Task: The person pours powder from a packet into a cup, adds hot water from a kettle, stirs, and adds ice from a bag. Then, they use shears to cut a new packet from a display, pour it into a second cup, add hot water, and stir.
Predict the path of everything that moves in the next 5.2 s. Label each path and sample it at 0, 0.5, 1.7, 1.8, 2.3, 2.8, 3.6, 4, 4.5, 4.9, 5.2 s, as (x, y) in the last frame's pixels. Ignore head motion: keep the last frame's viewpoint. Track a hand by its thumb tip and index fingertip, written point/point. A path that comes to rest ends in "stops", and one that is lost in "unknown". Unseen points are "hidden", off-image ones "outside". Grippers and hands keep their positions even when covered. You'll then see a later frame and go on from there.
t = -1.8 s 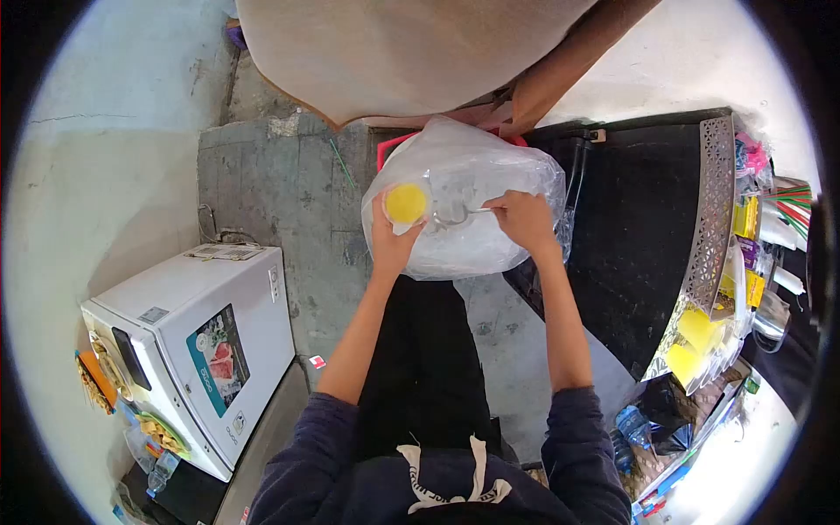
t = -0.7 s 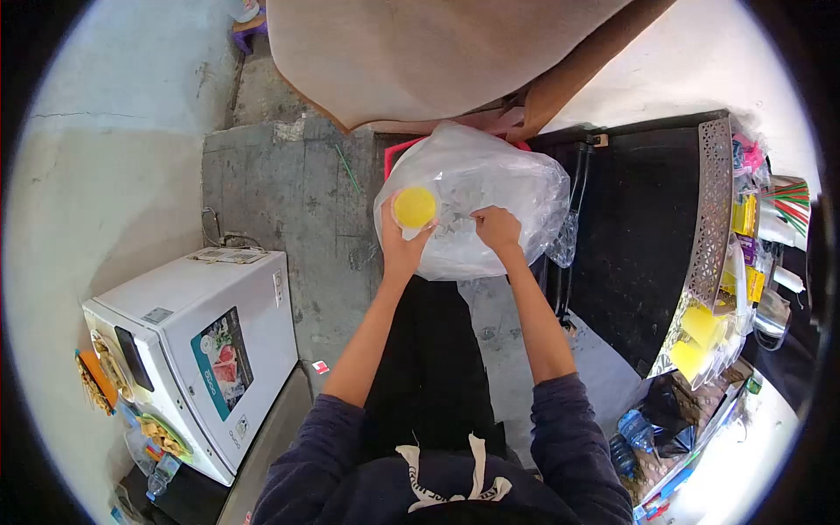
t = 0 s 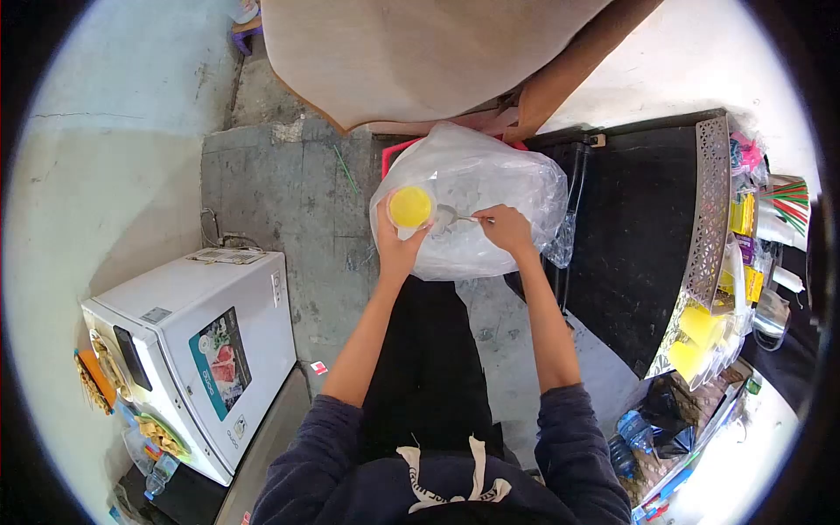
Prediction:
plastic cup of yellow drink: (409, 209) (430, 211) (620, 453) (628, 461) (671, 458) (732, 410) (775, 293) (759, 280) (750, 279) stops
metal spoon: (458, 217) (461, 196) (654, 445) (657, 451) (693, 450) (749, 401) (763, 259) (756, 254) (773, 268) (795, 223) (788, 199)
small steel jigger: hidden hidden hidden hidden hidden (741, 289) (741, 289) (741, 284) (760, 283) (779, 236) (770, 212)
left hand: (431, 222)/(398, 189) (452, 228)/(416, 189) (611, 479)/(640, 454) (620, 485)/(645, 462) (663, 475)/(685, 457) (726, 427)/(745, 406) (774, 313)/(790, 286) (761, 300)/(772, 275) (750, 302)/(763, 275) stops
right hand: (483, 220)/(475, 216) (500, 224)/(489, 212) (637, 466)/(642, 456) (639, 470)/(645, 461) (677, 465)/(681, 458) (736, 418)/(739, 410) (747, 295)/(751, 281) (740, 293)/(747, 275) (759, 290)/(768, 279) (779, 246)/(788, 238) (771, 225)/(780, 217)

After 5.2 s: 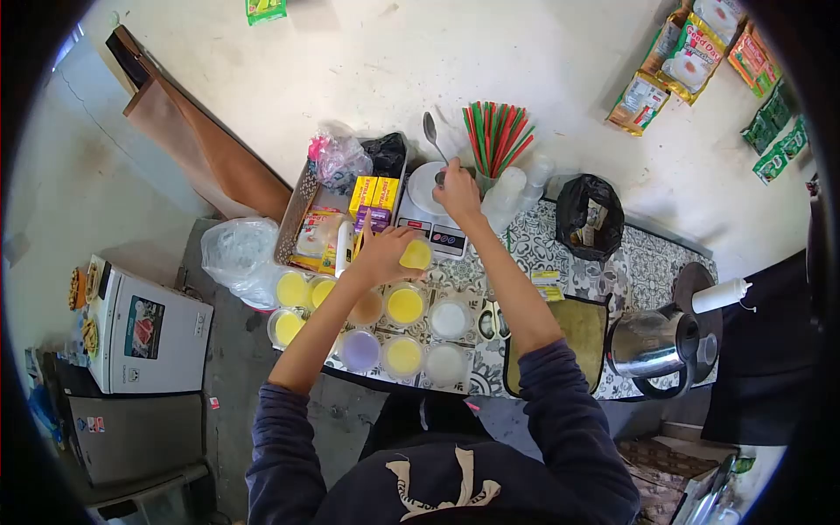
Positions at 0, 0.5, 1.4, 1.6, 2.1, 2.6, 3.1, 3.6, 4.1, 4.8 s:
metal spoon: (436, 142) (516, 287) (606, 330) (602, 336) hidden hidden hidden hidden hidden hidden
empty clear plastic cup: hidden hidden hidden hidden hidden (535, 183) (554, 171) (603, 270) (585, 340) (597, 345)
yellow powder packet: (547, 285) (547, 285) (547, 285) (547, 285) (547, 285) (547, 285) (547, 285) (547, 285) (547, 285) (577, 274)
left hand: (421, 280)/(420, 233) (466, 367)/(458, 312) (586, 366)/(586, 336) (556, 298)/(539, 270) (521, 217)/(485, 193) (517, 218)/(488, 197) (517, 218)/(490, 197) (589, 285)/(557, 236) (576, 356)/(574, 319) (602, 293)/(600, 256)
right hand: (439, 187)/(450, 170) (522, 322)/(521, 323) (600, 371)/(613, 349) (590, 377)/(605, 350) (584, 331)/(603, 302) (514, 192)/(516, 168) (534, 169)/(534, 147) (619, 274)/(613, 252) (588, 307)/(588, 294) (588, 288)/(588, 274)

